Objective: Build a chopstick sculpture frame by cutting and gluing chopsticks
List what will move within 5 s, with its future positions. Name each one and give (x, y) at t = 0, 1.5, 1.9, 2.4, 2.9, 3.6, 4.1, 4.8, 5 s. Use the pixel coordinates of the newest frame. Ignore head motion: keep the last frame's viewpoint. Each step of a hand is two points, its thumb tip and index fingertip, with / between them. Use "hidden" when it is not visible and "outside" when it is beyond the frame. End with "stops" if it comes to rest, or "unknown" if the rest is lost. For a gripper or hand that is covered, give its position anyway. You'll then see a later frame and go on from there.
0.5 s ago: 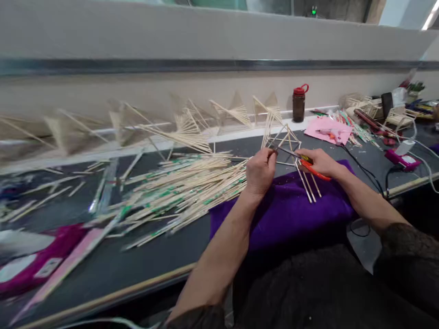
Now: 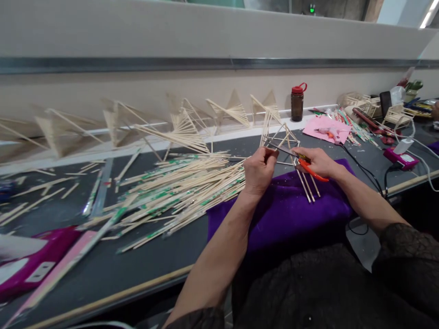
wooden chopstick: (270, 154) (270, 155) (269, 155) (268, 163) (269, 154) (274, 157) (272, 161) (268, 156) (268, 157)
right hand: (299, 167)/(289, 156) (299, 168)/(291, 158) (300, 166)/(290, 158) (303, 167)/(292, 160) (302, 163)/(294, 157) (302, 167)/(295, 156) (308, 166)/(296, 159) (300, 168)/(290, 162) (300, 170)/(290, 162)

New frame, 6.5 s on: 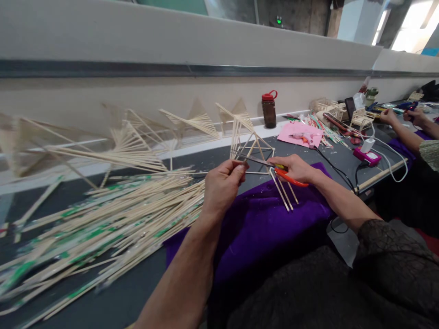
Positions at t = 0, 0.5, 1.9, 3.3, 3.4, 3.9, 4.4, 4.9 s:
wooden chopstick: (236, 168) (236, 177) (233, 187) (237, 190) (236, 188) (238, 169) (238, 172) (237, 193)

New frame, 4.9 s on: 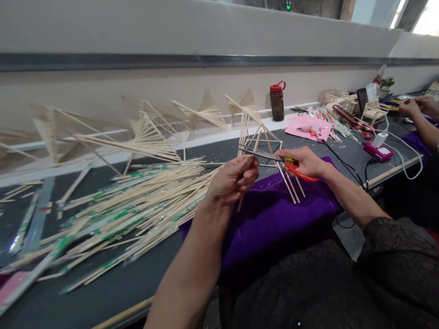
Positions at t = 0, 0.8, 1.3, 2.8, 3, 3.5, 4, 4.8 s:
scissors with red and yellow handles: (285, 162) (283, 160) (285, 162) (313, 161) stops
wooden chopstick: (245, 183) (245, 161) (241, 178) (266, 171) (265, 169) (265, 170) (262, 166) (267, 163)
left hand: (258, 159)/(253, 167) (253, 156)/(254, 159) (257, 157)/(255, 164) (273, 170)/(273, 174) (273, 171)/(272, 176) (272, 170)/(271, 176) (270, 166)/(271, 172) (272, 164)/(271, 151)
right hand: (285, 168)/(272, 159) (285, 166)/(274, 159) (285, 170)/(274, 156) (279, 167)/(277, 171) (277, 168)/(276, 171) (277, 169)/(278, 172) (285, 161)/(281, 167) (272, 159)/(268, 164)

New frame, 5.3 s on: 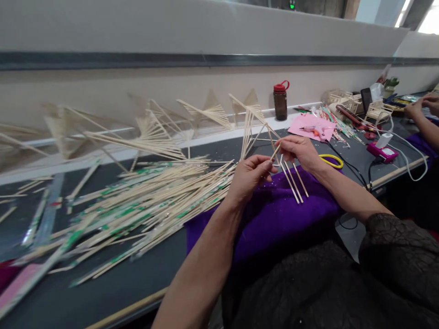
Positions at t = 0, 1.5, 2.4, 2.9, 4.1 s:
wooden chopstick: (272, 158) (257, 129) (248, 137) stops
left hand: (275, 161)/(273, 161) (243, 158)/(252, 155) (242, 157)/(248, 152) stops
right hand: (279, 144)/(276, 146) (263, 104)/(264, 105) (250, 113)/(255, 115) (250, 115)/(256, 117) (254, 117)/(249, 119)

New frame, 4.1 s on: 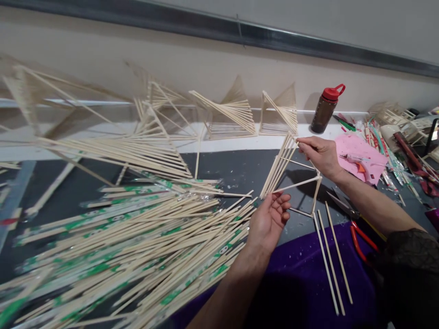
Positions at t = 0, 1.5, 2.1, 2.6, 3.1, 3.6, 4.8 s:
wooden chopstick: (284, 167) (283, 169) (284, 169) (285, 168) (286, 168) (294, 167) (298, 245)
left hand: (272, 195)/(281, 194) (273, 193)/(282, 193) (273, 194)/(283, 194) (274, 194)/(283, 193) (273, 192)/(283, 193) (294, 200)/(296, 212) (315, 219)/(311, 220)
right hand: (300, 145)/(292, 144) (300, 144)/(298, 146) (300, 144)/(299, 146) (300, 144)/(299, 146) (302, 144)/(300, 146) (335, 133)/(335, 139) (330, 191)/(320, 192)

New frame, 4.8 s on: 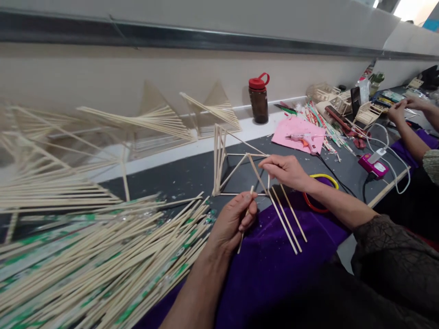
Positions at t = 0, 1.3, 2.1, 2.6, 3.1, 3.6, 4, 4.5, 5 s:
pink hot glue gun: (303, 139) (303, 139) (303, 139) (303, 139) (305, 138) (312, 128) (299, 114) (268, 125) (260, 127)
right hand: (263, 166)/(259, 170) (311, 147)/(312, 148) (312, 148)/(314, 149) (311, 147)/(314, 149) (310, 148)/(314, 145) (314, 137)/(315, 141) (295, 126)/(293, 123) (261, 132)/(265, 141) (255, 134)/(261, 145)

